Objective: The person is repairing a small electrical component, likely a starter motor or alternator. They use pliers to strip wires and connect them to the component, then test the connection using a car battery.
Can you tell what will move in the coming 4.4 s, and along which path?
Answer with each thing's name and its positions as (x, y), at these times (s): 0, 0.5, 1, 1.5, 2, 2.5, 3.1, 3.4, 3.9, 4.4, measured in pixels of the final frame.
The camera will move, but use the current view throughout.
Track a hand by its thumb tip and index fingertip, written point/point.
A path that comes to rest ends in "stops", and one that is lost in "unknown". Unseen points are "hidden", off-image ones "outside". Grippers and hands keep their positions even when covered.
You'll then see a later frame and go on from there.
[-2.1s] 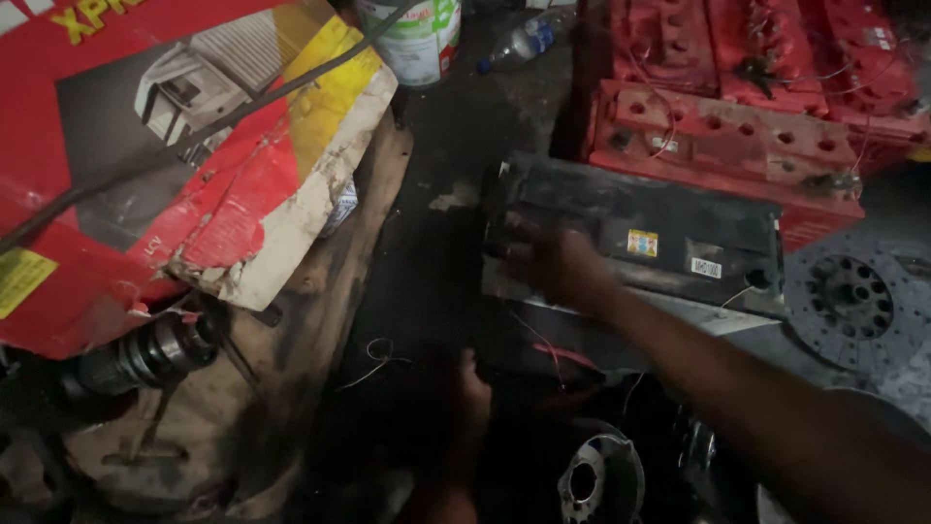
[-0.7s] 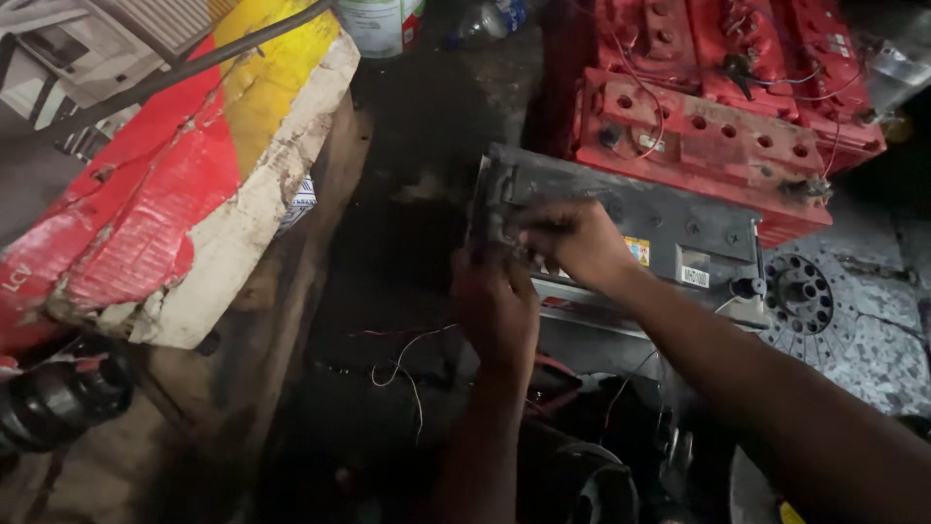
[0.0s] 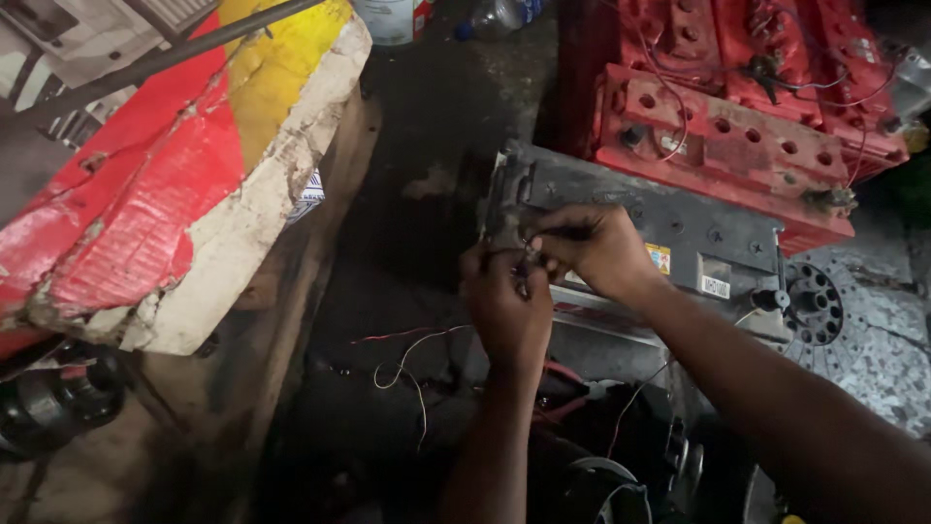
thin red test wire with white end: (415, 338) (415, 337) (412, 337) (413, 341) (414, 339) (455, 331) (435, 344) (460, 334) (467, 335) (486, 365)
pale wire with bare copper tip: (636, 393) (636, 393) (636, 393) (636, 393) (636, 393) (636, 393) (636, 393) (646, 395) (642, 403) (694, 437)
left hand: (536, 254)/(525, 257) (525, 256)/(525, 252) (528, 257)/(522, 254) (525, 259)/(519, 251) (527, 263)/(510, 255) (422, 262)/(397, 243) (394, 327)/(377, 334) (449, 318)/(442, 310) (467, 319)/(467, 307) (478, 340)/(472, 332)
right hand: (539, 243)/(533, 234) (562, 237)/(551, 214) (544, 243)/(524, 227) (524, 222)/(522, 222) (517, 168)/(510, 123) (458, 168)/(508, 80) (704, 278)/(720, 244) (654, 335)/(654, 324) (620, 354)/(617, 338) (674, 393)/(661, 352)

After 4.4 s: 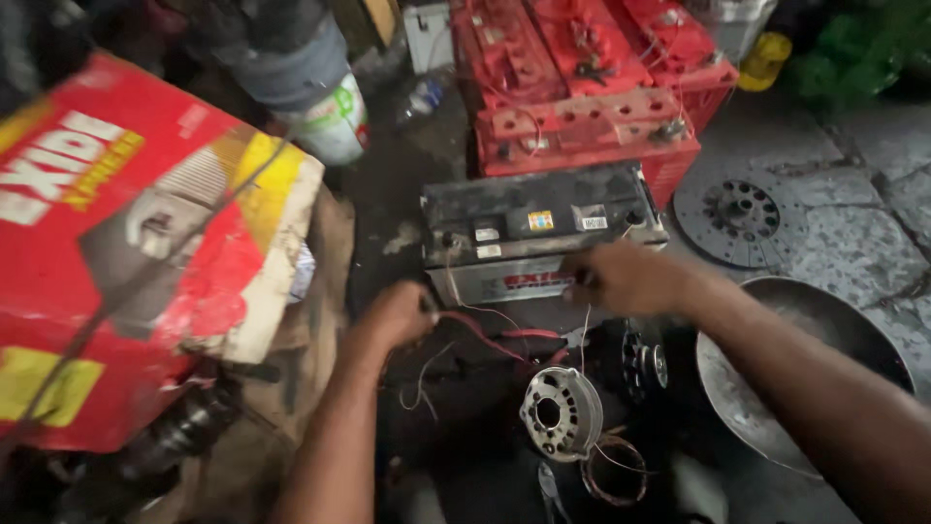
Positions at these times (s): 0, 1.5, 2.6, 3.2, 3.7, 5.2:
thin red test wire with white end: (444, 327) (431, 355) (366, 374) (330, 444) (343, 389) (343, 383)
pale wire with bare copper tip: (586, 320) (592, 362) (592, 323) (638, 359) (598, 306) (599, 306)
left hand: (445, 319)/(442, 317) (440, 324)/(421, 322) (467, 320)/(465, 321) (518, 331)/(514, 324) (560, 320)/(556, 317) (554, 346)/(557, 341)
right hand: (568, 299)/(559, 278) (663, 456)/(682, 457) (623, 371)/(626, 386) (646, 337)/(620, 312) (614, 328)/(600, 316) (623, 325)/(639, 313)

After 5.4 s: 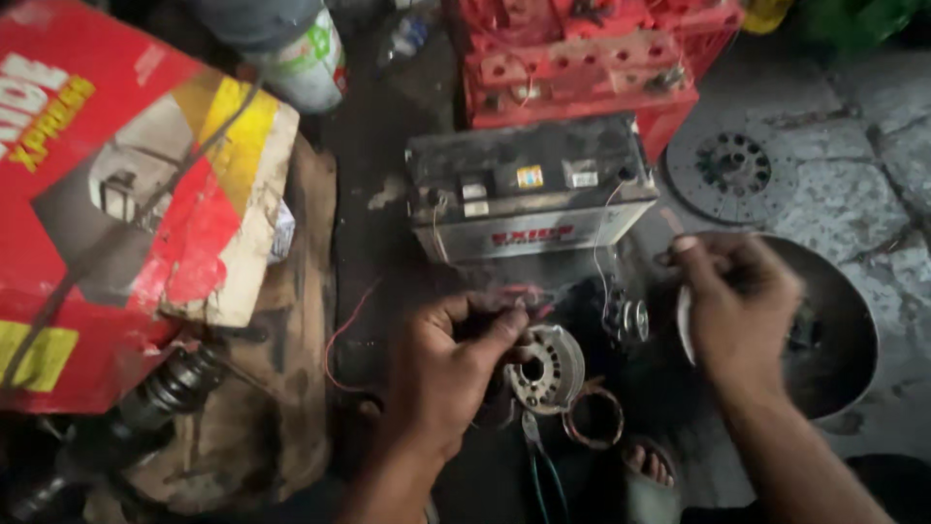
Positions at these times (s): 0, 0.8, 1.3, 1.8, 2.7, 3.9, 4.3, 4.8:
round metal alternator end housing: (545, 368) (545, 368) (545, 368) (545, 368) (545, 368) (540, 341) (585, 318) (650, 319)
thin red test wire with white end: (330, 344) (391, 339) (411, 348) (413, 349) (396, 349) (332, 348) (314, 362) (317, 345)
pale wire with bare copper tip: (605, 291) (633, 329) (637, 321) (635, 335) (642, 317) (592, 269) (627, 240) (615, 206)
left hand: (518, 314)/(527, 312) (525, 352)/(517, 347) (557, 343)/(548, 333) (557, 339)/(543, 336) (524, 339)/(512, 335) (509, 330)/(508, 322) (510, 305)/(502, 300) (585, 316)/(591, 291)
right hand: (683, 246)/(681, 252) (727, 289)/(726, 300) (717, 295)/(718, 310) (628, 521)/(592, 427) (627, 461)/(607, 405) (562, 314)/(572, 317) (641, 289)/(626, 302) (726, 292)/(700, 310)

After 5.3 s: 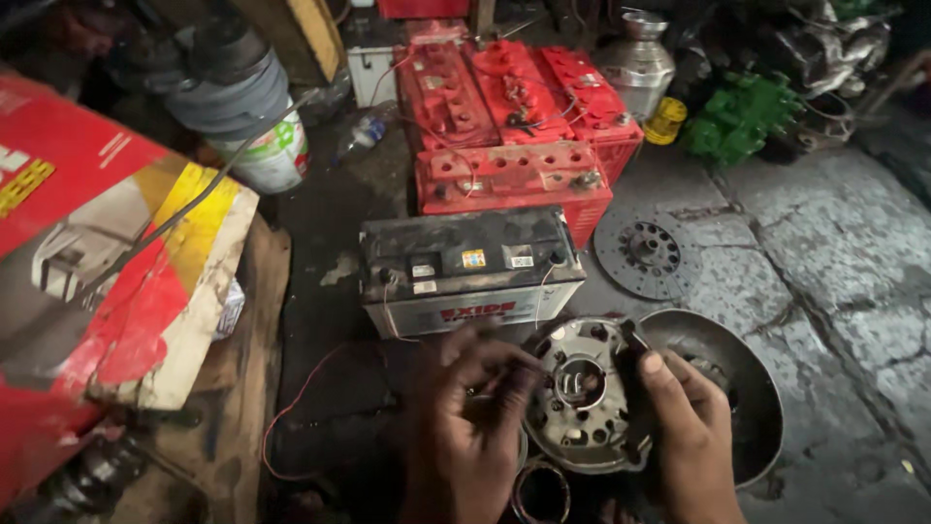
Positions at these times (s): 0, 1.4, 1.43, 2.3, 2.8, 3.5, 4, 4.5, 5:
round metal alternator end housing: (585, 394) (558, 423) (557, 424) (542, 433) (543, 433) (538, 440) (545, 447) (543, 454) (553, 433)
pale wire with bare copper tip: (538, 303) (548, 333) (612, 401) (588, 411) (594, 406) (582, 425) (584, 427) (578, 419) (619, 364)
left hand: (531, 377)/(525, 369) (532, 407)/(542, 391) (531, 407)/(541, 391) (514, 412)/(522, 388) (527, 411)/(526, 390) (501, 424)/(521, 399) (511, 425)/(523, 400) (516, 424)/(521, 399) (520, 404)/(518, 392)
right hand: (650, 364)/(620, 360) (585, 419)/(579, 412) (587, 415)/(578, 415) (560, 425)/(553, 406) (566, 425)/(573, 399) (573, 443)/(565, 418) (562, 436)/(557, 416) (569, 436)/(564, 421) (608, 392)/(607, 379)

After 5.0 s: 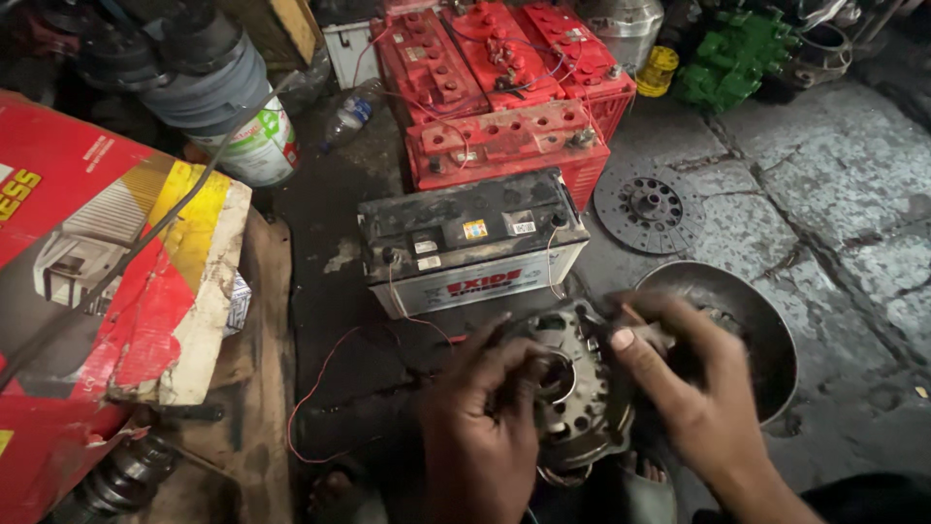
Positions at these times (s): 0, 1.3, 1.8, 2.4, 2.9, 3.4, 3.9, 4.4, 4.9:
round metal alternator end housing: (573, 387) (621, 363) (617, 364) (612, 363) (616, 351) (613, 355) (600, 357) (606, 353) (589, 362)
thin red test wire with white end: (303, 400) (324, 359) (316, 365) (311, 369) (311, 368) (308, 378) stops
pale wire with bare copper tip: (633, 314) (749, 346) (748, 345) (746, 344) (752, 330) (744, 333) (725, 336) (720, 318) (710, 337)
left hand: (537, 362)/(534, 351) (557, 334)/(553, 318) (554, 343)/(558, 316) (552, 356)/(528, 344) (535, 331)/(527, 318) (542, 340)/(536, 327) (528, 345)/(531, 320) (542, 332)/(536, 327) (535, 338)/(532, 329)
right hand: (624, 343)/(622, 331) (702, 354)/(684, 334) (698, 355)/(688, 332) (696, 353)/(681, 332) (707, 336)/(689, 321) (697, 339)/(679, 325) (675, 337)/(662, 329) (684, 326)/(659, 327) (665, 343)/(650, 335)

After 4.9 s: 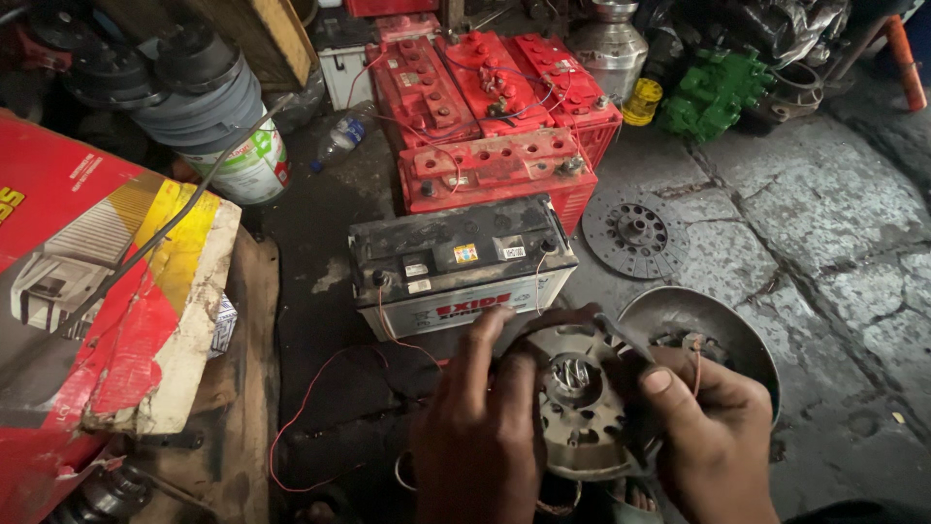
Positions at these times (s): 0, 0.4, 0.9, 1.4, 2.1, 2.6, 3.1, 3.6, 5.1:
round metal alternator end housing: (579, 393) (581, 392) (580, 394) (574, 397) (577, 400) (590, 396) (587, 397) (609, 372) (609, 378)
pale wire with bare copper tip: (697, 368) (698, 370) (698, 376) (690, 382) (696, 382) (707, 363) (700, 359) (718, 332) (722, 334)
left hand: (527, 370)/(523, 360) (510, 379)/(521, 358) (525, 390)/(522, 358) (537, 382)/(530, 349) (541, 372)/(489, 339) (555, 386)/(527, 373) (533, 395)/(507, 377) (457, 392)/(448, 334) (489, 364)/(492, 362)
right hand: (653, 374)/(638, 365) (654, 372)/(639, 366) (653, 379)/(638, 366) (643, 388)/(632, 370) (647, 387)/(635, 368) (672, 374)/(643, 361) (672, 367)/(644, 368) (700, 346)/(655, 342) (707, 342)/(660, 335)

